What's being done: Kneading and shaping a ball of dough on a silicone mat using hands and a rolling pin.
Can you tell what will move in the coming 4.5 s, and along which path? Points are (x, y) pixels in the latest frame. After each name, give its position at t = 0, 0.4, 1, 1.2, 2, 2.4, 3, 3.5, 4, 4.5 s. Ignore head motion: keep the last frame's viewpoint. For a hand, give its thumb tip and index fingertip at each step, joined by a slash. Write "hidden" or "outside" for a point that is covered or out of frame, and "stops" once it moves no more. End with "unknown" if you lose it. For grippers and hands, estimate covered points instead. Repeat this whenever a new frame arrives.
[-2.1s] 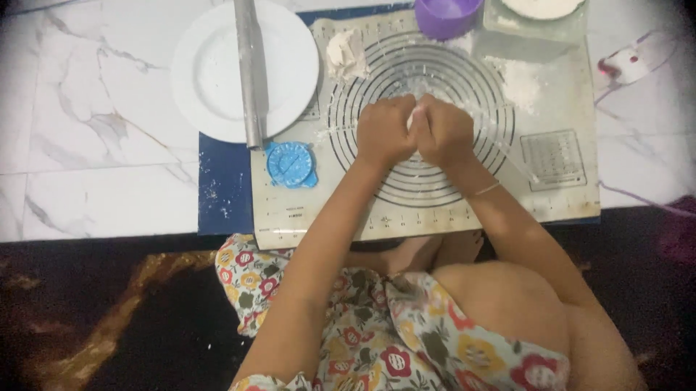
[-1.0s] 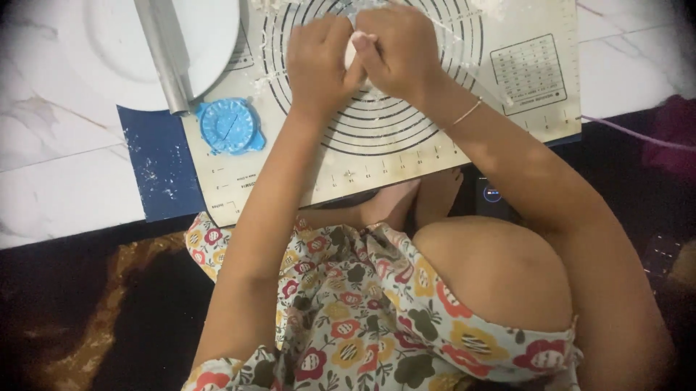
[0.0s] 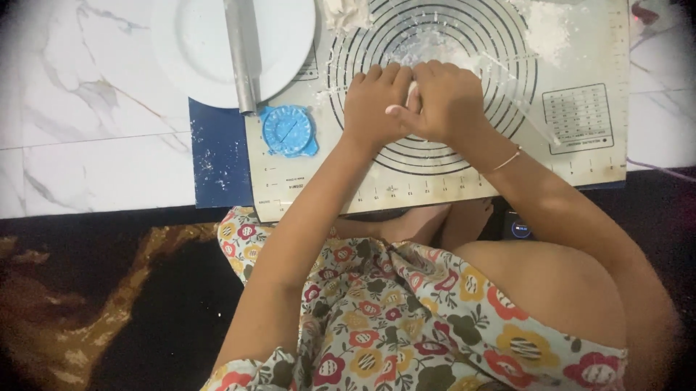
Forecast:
large white dough lump: (413, 96) (414, 93) (416, 92) (416, 92) (418, 95) (418, 96) (414, 95) (428, 99) (425, 61) (427, 89)
left hand: (414, 90)/(407, 74) (416, 88)/(410, 73) (416, 88)/(412, 77) (417, 84)/(411, 78) (415, 83)/(410, 82) (415, 83)/(410, 84) (421, 88)/(407, 84) (417, 127)/(408, 82) (408, 89)/(406, 48) (409, 112)/(374, 43)
right hand: (387, 105)/(420, 90) (399, 100)/(420, 88) (402, 98)/(425, 92) (403, 97)/(424, 91) (403, 97)/(423, 94) (405, 95)/(424, 96) (404, 94)/(416, 90) (547, 38)/(481, 43) (470, 43)/(465, 5) (426, 49)/(431, 40)

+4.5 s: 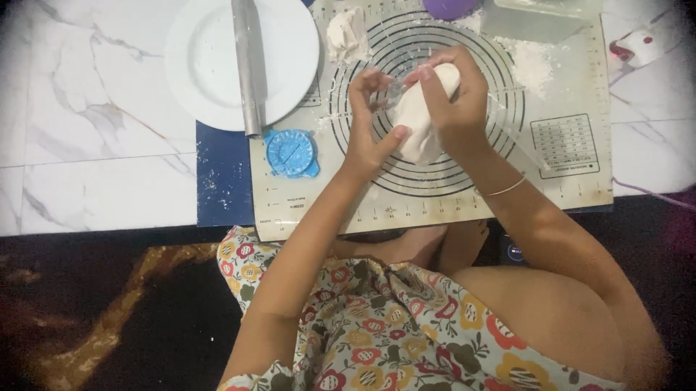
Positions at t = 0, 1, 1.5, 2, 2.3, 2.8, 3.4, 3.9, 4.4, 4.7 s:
large white dough lump: (424, 111) (411, 122) (426, 122) (427, 119) (429, 116) (406, 114) (409, 101) (411, 103) (409, 97) (407, 94)
left hand: (407, 132)/(375, 68) (406, 162)/(399, 78) (418, 154)/(429, 74) (428, 146)/(430, 90) (432, 136)/(429, 90) (411, 114)/(396, 63) (410, 66)/(411, 85) (405, 60)/(407, 93) (399, 48)/(396, 90) (395, 45)/(395, 90)
right hand: (423, 75)/(428, 68) (418, 96)/(415, 75) (426, 180)/(439, 75) (420, 170)/(431, 88) (415, 159)/(429, 86) (381, 152)/(420, 80) (403, 110)/(409, 76) (395, 118)/(415, 82) stops

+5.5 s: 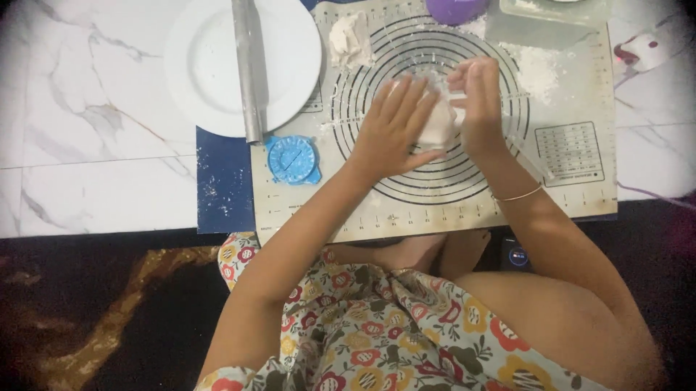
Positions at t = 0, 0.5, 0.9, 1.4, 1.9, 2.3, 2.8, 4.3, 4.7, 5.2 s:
large white dough lump: (433, 122) (439, 96) (444, 95) (441, 93) (435, 92) (438, 88) (438, 87) (437, 81) (433, 80) (429, 84)
left hand: (447, 153)/(435, 89) (459, 65)/(433, 75) (453, 64)/(432, 74) (450, 57)/(426, 79) (454, 85)/(433, 54) (456, 86)/(430, 53) (447, 63)/(424, 60) (436, 96)/(438, 57) (434, 98)/(438, 58) (434, 102)/(438, 60)
right hand: (476, 70)/(460, 68) (506, 63)/(482, 65) (483, 74)/(470, 76) (431, 123)/(444, 83) (439, 116)/(442, 90) (441, 116)/(445, 78) (442, 111)/(451, 70) (452, 99)/(452, 71) (455, 97)/(450, 68) (470, 98)/(469, 68)

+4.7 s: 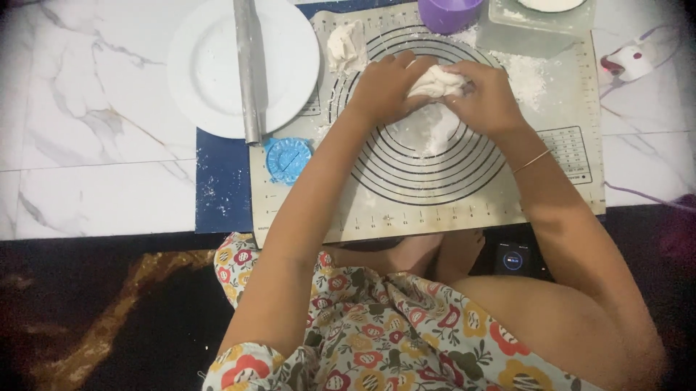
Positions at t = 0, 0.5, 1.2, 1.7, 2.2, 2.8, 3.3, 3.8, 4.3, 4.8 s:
large white dough lump: (428, 83) (424, 86) (427, 83) (426, 79) (423, 81) (423, 82) (425, 83) (415, 48) (359, 45) (364, 39)
small white dough piece: hidden (471, 79) (482, 78) (456, 65) (446, 70) (446, 73) (461, 68) (483, 73) (459, 91) (453, 110)
left hand: (429, 100)/(433, 60) (429, 104)/(433, 62) (433, 113)/(433, 52) (429, 92)/(429, 58) (436, 95)/(422, 63) (432, 101)/(424, 57) (435, 101)/(423, 58) (431, 62)/(403, 23) (409, 55)/outside (401, 56)/(385, 22)
right hand: (450, 99)/(445, 71) (464, 100)/(464, 71) (458, 94)/(476, 53) (410, 85)/(439, 56) (427, 69)/(439, 64) (435, 68)/(440, 66) (466, 46)/(463, 55) (516, 59)/(479, 52) (470, 71)/(449, 76) (450, 89)/(441, 86)

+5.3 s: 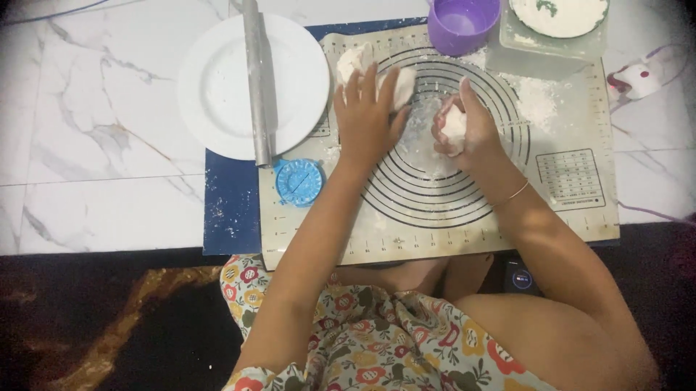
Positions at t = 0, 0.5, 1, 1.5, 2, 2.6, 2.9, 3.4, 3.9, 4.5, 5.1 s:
large white dough lump: (391, 87) (396, 91) (396, 68) (397, 54) (387, 79) stops
small white dough piece: (454, 127) (456, 127) (457, 127) (442, 110) (425, 106) (400, 143) (394, 135) (311, 124) (301, 118) (306, 116) (308, 115)
left hand: (406, 107)/(394, 66) (407, 116)/(384, 64) (409, 88)/(381, 52) (417, 70)/(381, 31) (413, 101)/(405, 77) (389, 94)/(418, 139) (379, 91)/(407, 134) (263, 89)/(305, 119) (245, 96)/(286, 97) (258, 92)/(290, 97) (265, 89)/(292, 95)
right hand: (471, 79)/(451, 108) (463, 86)/(454, 120) (471, 85)/(454, 120) (460, 101)/(442, 84) (421, 115)/(434, 93) (444, 107)/(426, 123) (437, 117)/(418, 131) (358, 155)/(350, 133) (331, 147)/(321, 117) (369, 137)/(368, 137) (357, 143)/(356, 143)

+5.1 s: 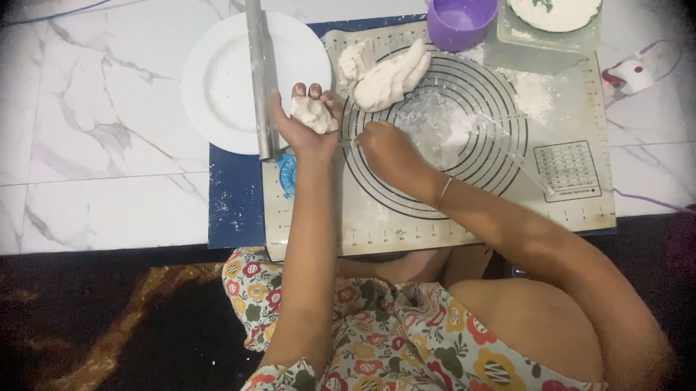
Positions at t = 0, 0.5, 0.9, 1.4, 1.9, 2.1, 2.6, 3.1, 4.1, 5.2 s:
small white dough piece: (313, 114) (334, 101) (332, 98) (335, 107) (319, 114) (321, 116) (301, 127) (289, 157) (274, 167) (259, 153)
clear plastic spoon: (517, 157) (517, 157) (517, 157) (517, 157) (517, 157) (497, 140) (382, 156) (327, 162) (416, 144) (475, 132)
left hand: (271, 88)/(297, 94) (300, 92)/(320, 77) (310, 78)/(323, 70) (309, 70)/(323, 77) (285, 80)/(304, 102) (290, 78)/(310, 103) (276, 91)/(295, 110) (286, 136)/(299, 154) (263, 146)/(284, 159) (263, 137)/(268, 143)
right hand: (362, 141)/(361, 141) (380, 106)/(367, 81) (391, 114)/(390, 89) (348, 175)/(360, 136) (487, 151)/(502, 149) (521, 167)/(518, 153) (410, 161)/(405, 155) (356, 179)/(351, 166) (429, 151)/(430, 150) (496, 164)/(501, 133)

